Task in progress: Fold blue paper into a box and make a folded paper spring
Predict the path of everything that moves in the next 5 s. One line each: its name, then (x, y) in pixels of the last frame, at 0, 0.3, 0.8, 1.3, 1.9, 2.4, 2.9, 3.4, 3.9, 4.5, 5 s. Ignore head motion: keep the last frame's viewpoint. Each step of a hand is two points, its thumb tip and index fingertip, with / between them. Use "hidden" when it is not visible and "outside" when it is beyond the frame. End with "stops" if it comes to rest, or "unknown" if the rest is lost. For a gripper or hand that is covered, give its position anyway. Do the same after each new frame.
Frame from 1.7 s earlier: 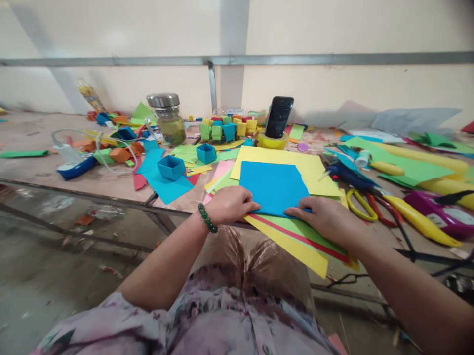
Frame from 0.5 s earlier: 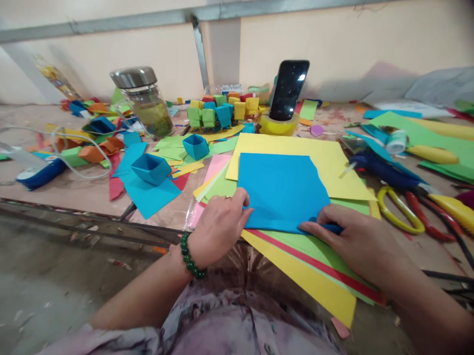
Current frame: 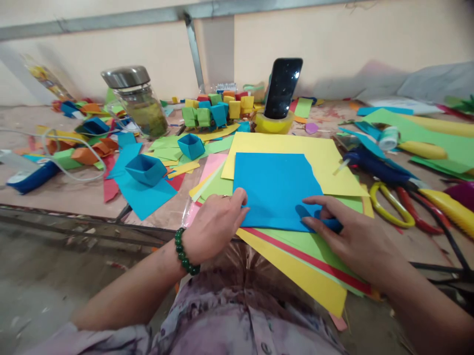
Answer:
blue paper sheet: (277, 190) (278, 191) (281, 192) (282, 192) (280, 192) (285, 188) (282, 192) (283, 194) stops
left hand: (247, 209)/(241, 207) (246, 207)/(242, 206) (249, 209)/(245, 200) (246, 216)/(249, 207) (246, 208)/(262, 200) (250, 213)/(266, 196) (259, 237)/(272, 218) (260, 237)/(268, 221) (254, 239)/(266, 218) (250, 244)/(263, 222) (249, 250)/(255, 224)
right hand: (306, 217)/(305, 204) (314, 217)/(306, 204) (320, 220)/(312, 208) (317, 223)/(309, 213) (316, 223)/(302, 219) (313, 220)/(298, 204) (297, 235)/(283, 223) (289, 237)/(284, 234) (327, 250)/(304, 235) (368, 262)/(326, 241) (376, 260)/(331, 241)

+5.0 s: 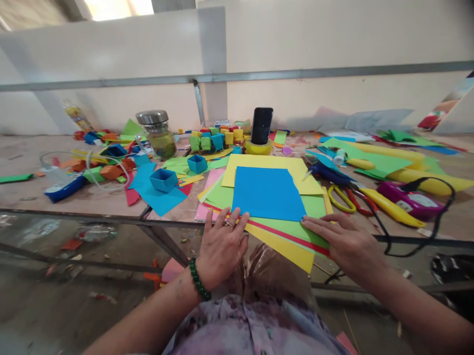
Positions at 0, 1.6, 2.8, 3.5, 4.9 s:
left hand: (245, 235)/(248, 215) (229, 225)/(231, 218) (246, 212)/(248, 213) (249, 203)/(248, 203) (278, 242)/(260, 212)
right hand: (330, 232)/(301, 223) (307, 229)/(303, 228) (274, 213)/(275, 216) (276, 201)/(284, 206) (270, 221)/(274, 219)

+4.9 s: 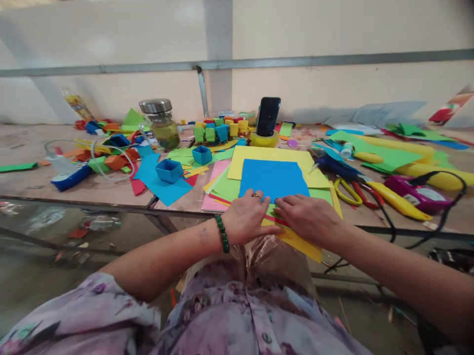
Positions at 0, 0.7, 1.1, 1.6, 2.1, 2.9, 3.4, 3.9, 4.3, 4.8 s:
blue paper sheet: (273, 181) (273, 182) (273, 183) (273, 179) (273, 178) (272, 184) (271, 185) (301, 169) (273, 166) (301, 167)
left hand: (285, 232)/(266, 204) (256, 216)/(257, 200) (258, 205)/(252, 206) (254, 198)/(254, 202) (256, 195)/(256, 198) (257, 205)/(261, 201) (251, 207)/(251, 207) (241, 183)/(238, 187) (253, 193)/(250, 199) (253, 197)/(256, 206)
right hand: (276, 213)/(280, 211) (307, 219)/(302, 209) (296, 208)/(292, 205) (298, 206)/(291, 208) (292, 200)/(290, 202) (290, 205)/(284, 206) (289, 209)/(287, 209) (319, 212)/(312, 211) (318, 229)/(325, 202) (312, 220)/(313, 223)

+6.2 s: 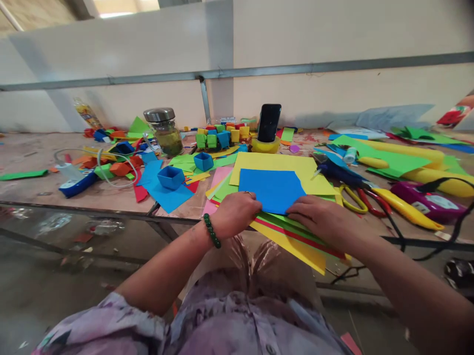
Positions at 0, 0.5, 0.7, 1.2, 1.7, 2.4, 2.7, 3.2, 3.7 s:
blue paper sheet: (271, 190) (270, 190) (271, 189) (270, 189) (271, 190) (272, 191) (273, 191) (273, 193) (282, 177)
left hand: (254, 212)/(253, 215) (260, 208)/(258, 211) (258, 206)/(258, 210) (257, 202)/(260, 200) (251, 214)/(259, 209) (277, 219)/(277, 213) (272, 224)/(269, 213) (252, 214)/(248, 212) (244, 184)/(246, 176)
right hand: (292, 213)/(286, 217) (290, 207)/(286, 213) (290, 207)/(288, 213) (287, 203)/(290, 205) unknown

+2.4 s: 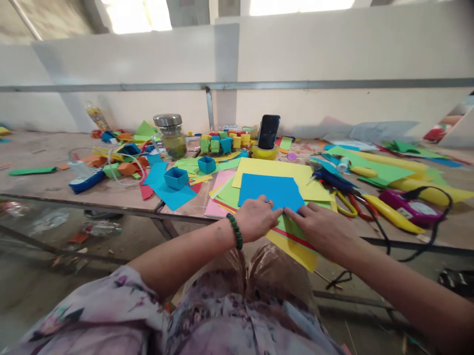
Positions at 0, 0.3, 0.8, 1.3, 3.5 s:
blue paper sheet: (270, 193) (272, 194) (272, 195) (280, 180) (304, 229)
yellow paper sheet: (280, 176) (280, 176) (280, 176) (276, 173) (242, 171)
left hand: (275, 219)/(275, 214) (271, 223)/(268, 214) (252, 214)/(248, 212) (245, 185)/(247, 178) (247, 234)/(249, 221)
right hand: (303, 221)/(291, 216) (313, 222)/(297, 216) (309, 219)/(300, 216) (317, 192)/(317, 196) (279, 267)/(264, 267)

